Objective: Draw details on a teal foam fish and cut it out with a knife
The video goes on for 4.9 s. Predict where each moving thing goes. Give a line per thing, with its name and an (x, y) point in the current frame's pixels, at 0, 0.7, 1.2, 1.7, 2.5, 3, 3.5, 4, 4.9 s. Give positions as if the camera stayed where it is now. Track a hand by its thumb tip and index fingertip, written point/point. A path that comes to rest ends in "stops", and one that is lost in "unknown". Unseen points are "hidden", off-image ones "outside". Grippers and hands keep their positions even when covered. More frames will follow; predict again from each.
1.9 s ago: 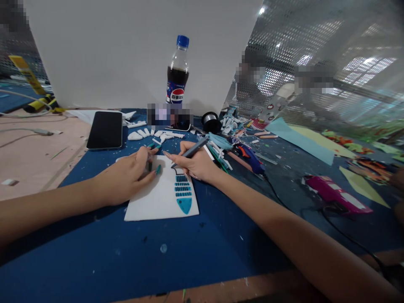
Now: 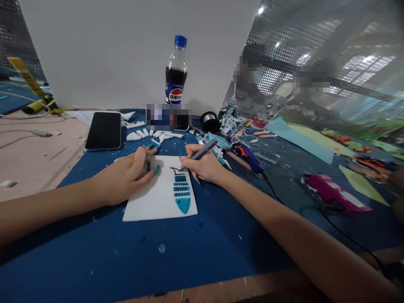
right hand: (178, 162)/(196, 160) (178, 159)/(196, 159) (185, 155)/(202, 157) (189, 155)/(204, 157) (184, 159)/(201, 160) (183, 162)/(200, 162) (180, 149)/(197, 154) (171, 156)/(191, 159) (175, 161)/(196, 160)

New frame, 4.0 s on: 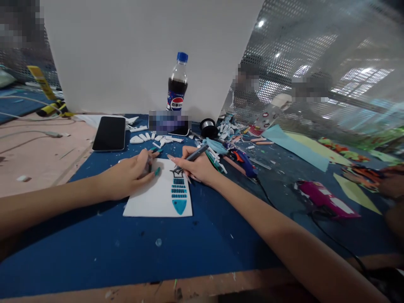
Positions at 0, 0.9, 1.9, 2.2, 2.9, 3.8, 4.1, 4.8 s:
right hand: (171, 159)/(188, 161) (174, 163)/(193, 163) (174, 162)/(194, 162) (175, 163)/(194, 162) (177, 165)/(194, 164) (175, 164)/(193, 164) (175, 167)/(192, 166) (181, 162)/(198, 163)

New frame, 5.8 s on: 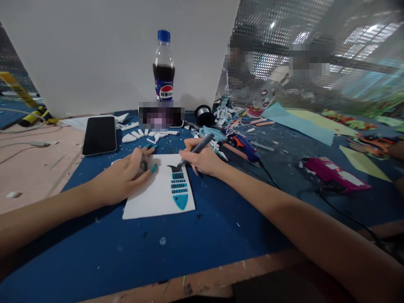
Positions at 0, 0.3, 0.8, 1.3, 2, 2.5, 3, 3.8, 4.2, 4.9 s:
grey marker pen: (198, 149) (197, 150) (197, 149) (198, 147) (198, 148) (197, 149) (199, 142) (180, 160) (169, 169) (165, 199)
left hand: (154, 169)/(144, 167) (154, 169)/(144, 166) (154, 169)/(144, 167) (154, 169)/(145, 166) (154, 170)/(145, 167) (154, 168)/(143, 166) (141, 159)/(151, 157) (147, 161)/(148, 164) (139, 165)/(142, 170) (132, 184)/(141, 184)
right hand: (179, 155)/(197, 154) (177, 157)/(196, 156) (178, 154)/(196, 155) (181, 152)/(198, 152) (181, 152)/(198, 152) (175, 151)/(195, 153) (182, 133)/(180, 149) (165, 152)/(180, 158) (161, 160)/(180, 175) (162, 188)/(187, 195)

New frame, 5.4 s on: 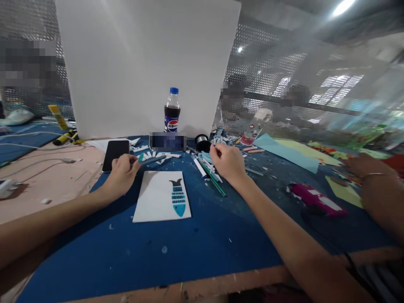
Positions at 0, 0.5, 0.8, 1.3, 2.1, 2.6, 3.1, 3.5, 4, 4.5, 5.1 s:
white foam sheet with teal fish: (162, 195) (162, 195) (164, 192) (164, 188) (164, 186) (163, 187) (162, 187) (161, 188) (163, 193) stops
green utility knife: (213, 179) (213, 179) (213, 179) (213, 179) (202, 154) (202, 152) (199, 149) (173, 175) (188, 174) (198, 165) (193, 170)
left hand: (138, 160)/(135, 162) (154, 219)/(167, 180) (154, 222)/(167, 173) (158, 210)/(166, 172) (158, 207)/(166, 170) (156, 208)/(167, 172) (156, 184)/(158, 167) (155, 181)/(158, 167) (147, 168)/(144, 168) (145, 186)/(149, 175) (159, 205)/(162, 162)
right hand: (211, 147)/(216, 159) (208, 169)/(208, 166) (207, 170)/(206, 168) (206, 174)/(212, 175) (199, 150)/(206, 155) (198, 153)/(210, 157) (196, 155)/(197, 157) (165, 191)/(179, 186) (188, 204)/(198, 182) (195, 185)/(206, 174) (191, 171)/(196, 171)

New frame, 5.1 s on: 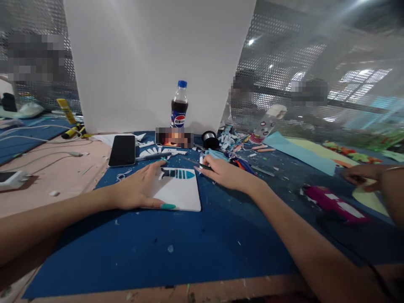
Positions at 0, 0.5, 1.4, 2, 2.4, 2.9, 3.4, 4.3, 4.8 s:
green utility knife: (202, 168) (201, 169) (200, 177) (200, 177) (205, 175) stops
right hand: (199, 169)/(203, 169) (202, 171)/(201, 173) (208, 176)/(188, 176) (211, 175)/(191, 176) (221, 173)/(199, 172) (220, 174)/(197, 174) (219, 176)/(196, 176) (216, 175)/(194, 176) (213, 176)/(193, 175)

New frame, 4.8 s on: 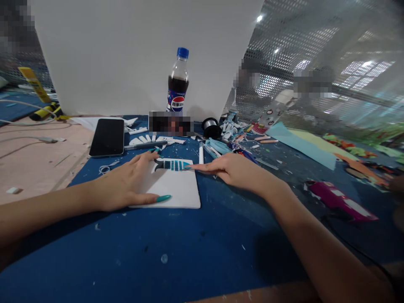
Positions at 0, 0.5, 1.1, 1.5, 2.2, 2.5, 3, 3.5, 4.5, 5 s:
green utility knife: (206, 172) (203, 173) (206, 171) (207, 171) (207, 171) (206, 171) (207, 171) (206, 172) (212, 171) (222, 168)
right hand: (215, 169)/(192, 167) (211, 170)/(188, 167) (221, 169)/(195, 169) (221, 169)/(196, 168) (223, 169)/(196, 168) (222, 170)/(196, 169) (222, 168)/(197, 171) (225, 169)/(195, 170) (226, 170)/(204, 171) (229, 167)/(211, 166)

